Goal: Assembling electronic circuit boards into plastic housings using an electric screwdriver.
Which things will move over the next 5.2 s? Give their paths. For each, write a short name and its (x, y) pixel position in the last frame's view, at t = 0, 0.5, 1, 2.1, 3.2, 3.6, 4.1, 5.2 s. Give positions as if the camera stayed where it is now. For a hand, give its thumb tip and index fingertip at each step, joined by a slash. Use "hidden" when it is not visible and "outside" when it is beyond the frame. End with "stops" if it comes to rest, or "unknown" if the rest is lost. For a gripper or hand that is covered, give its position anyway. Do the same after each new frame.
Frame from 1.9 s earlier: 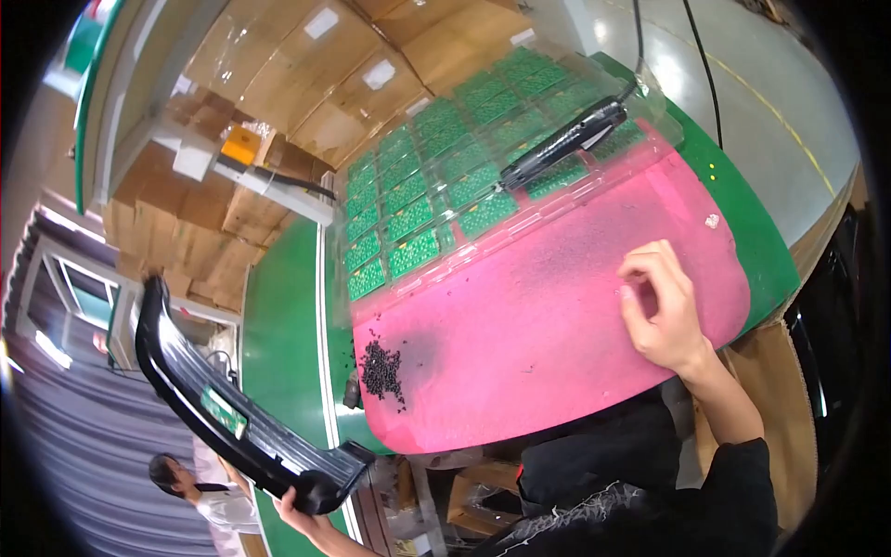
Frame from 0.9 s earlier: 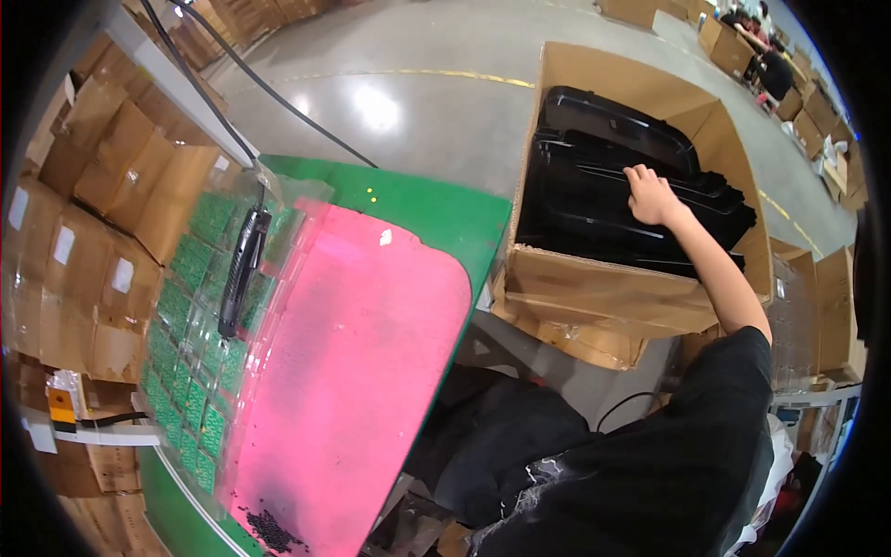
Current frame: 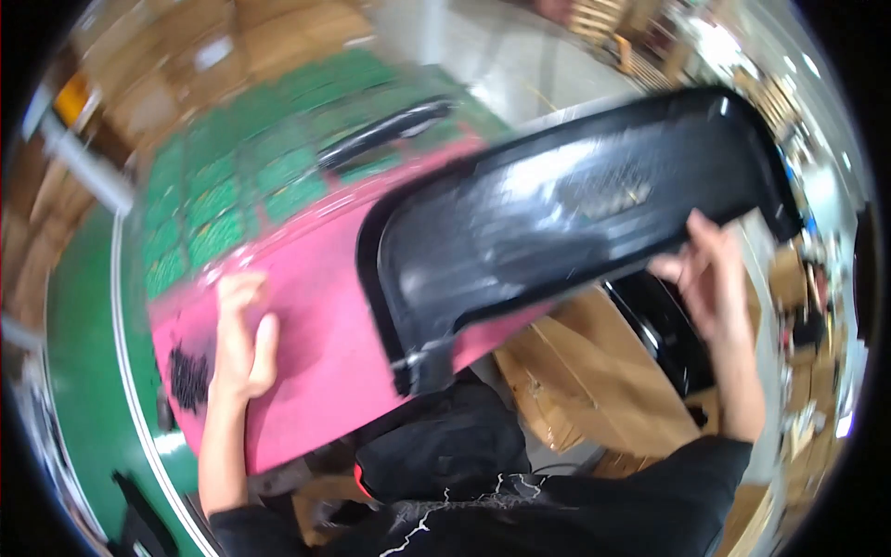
black plastic housing: (571, 209) (340, 350) (329, 359) (375, 334) (343, 324) (340, 312) (319, 319) (319, 319)
green circuit board: (216, 240) (216, 240) (206, 228) (387, 294) (371, 295) (370, 283) (344, 282) (344, 282)
black electric screwdriver: (386, 134) (386, 134) (386, 134) (386, 134) (386, 134) (363, 126) (399, 179) (436, 220)
left hand: (269, 319)/(259, 291) (296, 328)/(289, 305) (291, 318)/(273, 307) (362, 337)/(342, 285) (348, 346)/(332, 280) (348, 328)/(333, 273) (342, 292)/(345, 269) (328, 290)/(328, 282)
right hand: (698, 211)/(680, 196) (402, 309)/(388, 288) (225, 239)/(198, 210) (436, 295)/(411, 250) (386, 220)/(376, 147) (338, 129)/(352, 122) (435, 74)/(364, 109) (489, 166)/(438, 147)

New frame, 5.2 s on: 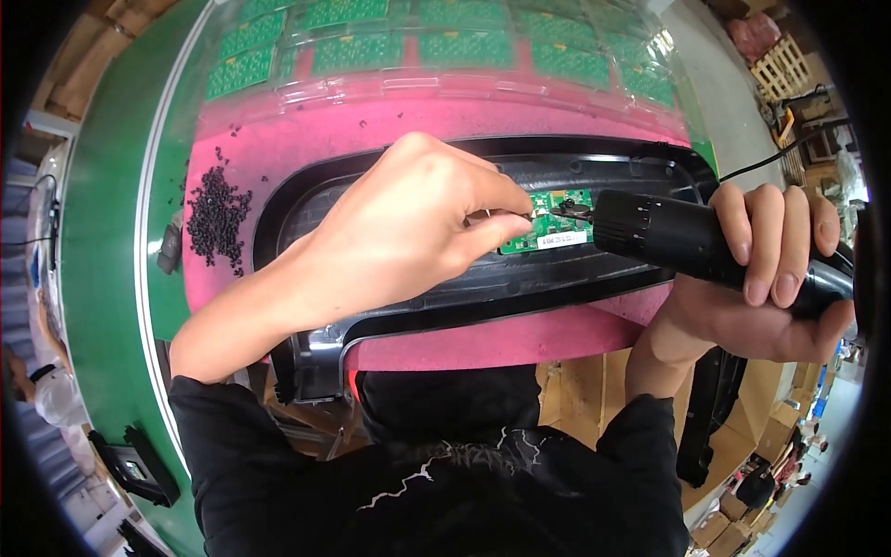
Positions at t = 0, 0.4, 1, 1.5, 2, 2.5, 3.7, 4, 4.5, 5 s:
black electric screwdriver: (717, 248) (710, 251) (694, 261) (696, 256) (728, 182) (719, 162) (690, 260) (693, 269) (692, 233) (684, 232)
left hand: (519, 218)/(521, 205) (515, 234)/(521, 218) (510, 235)/(519, 214) (514, 231)/(520, 213) (508, 213)/(497, 202) (495, 256)/(484, 235) (517, 259)/(508, 224) (512, 248)/(508, 222) (489, 205)/(461, 206) (474, 213)/(451, 204)
right hand: (841, 328)/(823, 243) (835, 333)/(822, 249) (824, 346)/(812, 253) (827, 348)/(816, 250) (811, 182)/(752, 130) (778, 139)/(715, 105) (822, 342)/(806, 256) (817, 381)/(806, 279) (796, 328)/(733, 191) (778, 352)/(713, 196)

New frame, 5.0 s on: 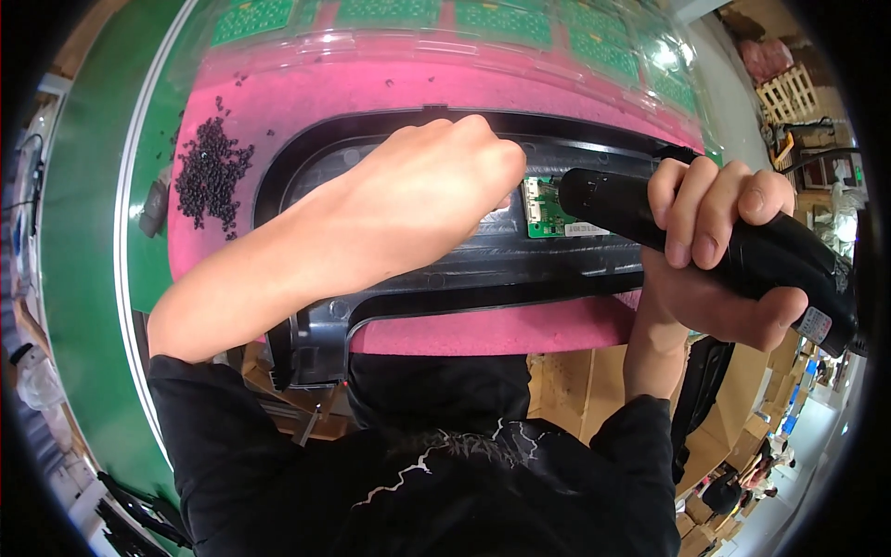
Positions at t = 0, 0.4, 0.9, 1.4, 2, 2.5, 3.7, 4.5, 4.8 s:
black plastic housing: (490, 230) (492, 231) (493, 230) (493, 233) (493, 233) (493, 233) (493, 233) (521, 234) (519, 235)
black electric screwdriver: (710, 234) (711, 160) (689, 127) (725, 220) (729, 241) (718, 228) (747, 256) (763, 230) (758, 229)
left hand: (497, 190)/(474, 178) (503, 189)/(483, 176) (495, 184)/(480, 170) (537, 203)/(524, 180) (548, 220)/(541, 186) (530, 180)/(530, 163) (556, 234)/(549, 196) (492, 236)/(535, 180) (498, 242)/(533, 179)
right hand: (795, 353)/(758, 205) (803, 159)/(702, 96) (775, 120)/(656, 63) (857, 290)/(828, 210) (843, 337)/(824, 233) (822, 277)/(723, 171) (850, 335)/(835, 250) (823, 269)/(768, 191) (823, 275)/(771, 196)

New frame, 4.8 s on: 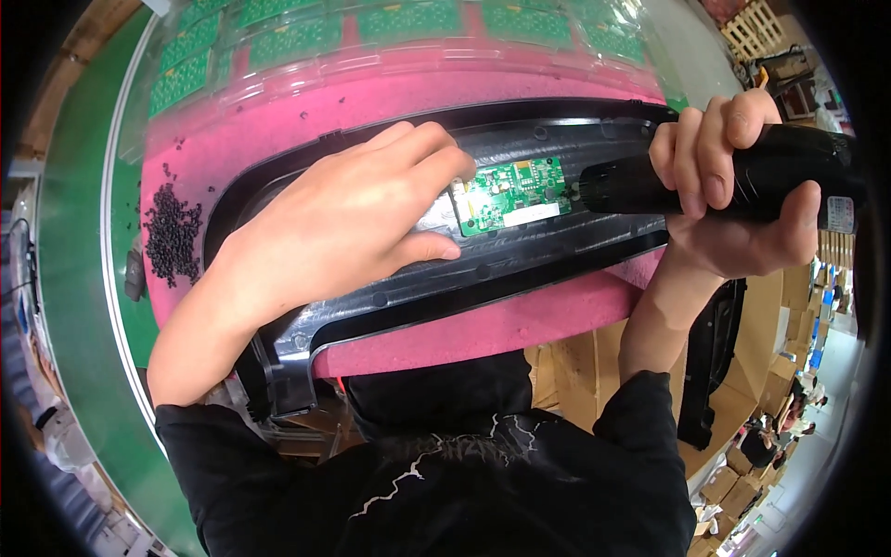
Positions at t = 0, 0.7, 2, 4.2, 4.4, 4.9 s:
black plastic housing: (462, 234) (460, 237) (509, 212) hidden hidden (93, 433)
black plastic housing: hidden hidden hidden (809, 308) (740, 278) (503, 324)
green circuit board: (512, 196) (513, 197) (509, 192) hidden hidden (94, 445)
black electric screwdriver: (717, 175) (713, 180) (651, 37) stops
left hand: (437, 247)/(459, 174) (436, 245)/(461, 172) (422, 168)/(434, 119) unknown
right hand: (819, 217)/(733, 130) (822, 231)/(743, 131) (732, 76)/(748, 68) (835, 397)/(835, 383) (800, 347)/(795, 329) (670, 332)/(689, 308)

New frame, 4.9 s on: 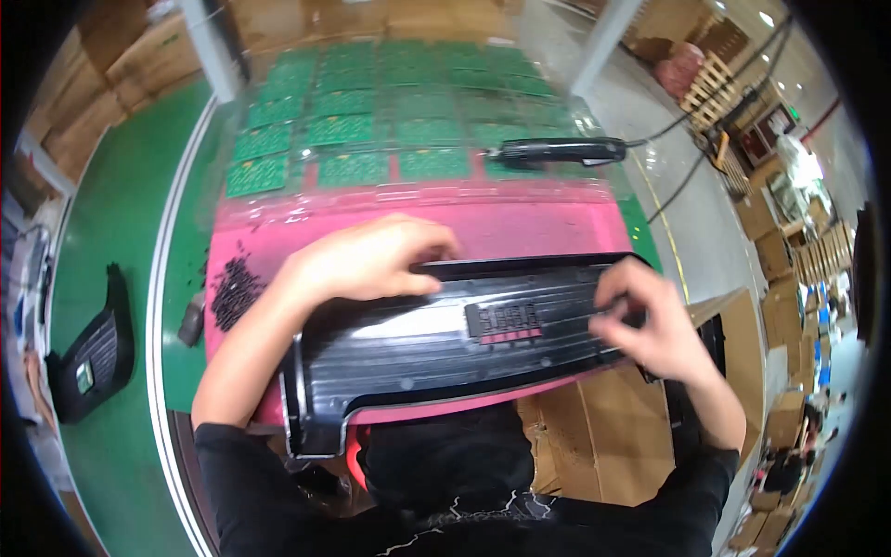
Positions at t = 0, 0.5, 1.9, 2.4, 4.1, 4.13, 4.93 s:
black plastic housing: (466, 331) (462, 334) (481, 332) (477, 335) (451, 314) stops
green circuit board: (341, 131) (333, 129) (509, 297) (499, 307) (493, 293) stops
black electric screwdriver: (560, 150) (560, 150) (560, 150) (560, 150) (611, 144) (611, 150) (608, 248)
left hand: (439, 291)/(453, 253) (442, 272)/(441, 255) (472, 312)/(473, 283) (463, 323)/(464, 297) (376, 242)/(373, 226) (391, 247)/(388, 229) (482, 273)/(500, 247)
right hand: (596, 327)/(604, 305) (345, 147)/(334, 99) (547, 314)/(547, 267) (540, 320)/(540, 276) (632, 109)/(616, 74) (631, 110)/(609, 73) (720, 243)/(685, 196)

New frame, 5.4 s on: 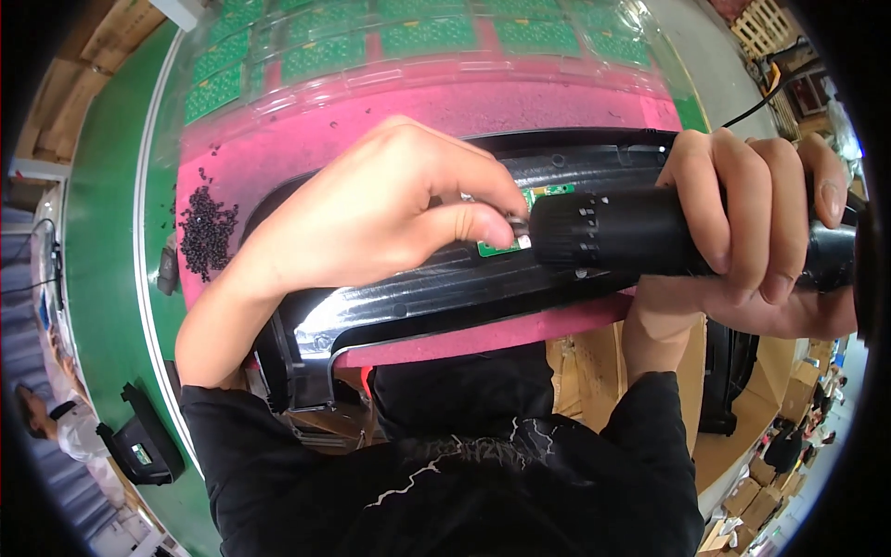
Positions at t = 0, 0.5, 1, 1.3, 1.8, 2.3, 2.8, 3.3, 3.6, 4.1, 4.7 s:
black plastic housing: (473, 265) (473, 265) (471, 235) (466, 236) (449, 236) (439, 239) (439, 239) (426, 241) stops
green circuit board: (523, 220) (523, 220) (522, 206) (519, 203) (503, 196) (484, 203) stops
black electric screwdriver: (689, 234) (683, 113) (657, 94) (636, 86) (604, 69) (588, 77) (451, 86) (387, 48) (424, 94) (573, 138) (376, 196)
left hand: (496, 237)/(515, 219) (454, 179)/(450, 161) (457, 219)/(460, 200) (446, 209)/(458, 194) (432, 201)/(437, 190) (457, 154)/(457, 130) (416, 107)/(379, 119) (381, 125)/(375, 110) (400, 168)/(397, 147) (434, 180)/(431, 160) (416, 145)/(418, 130)
right hand: (846, 323)/(822, 200) (816, 142)/(711, 53) (763, 99)/(669, 54) (739, 79)/(646, 49) (736, 60)/(627, 21) unknown

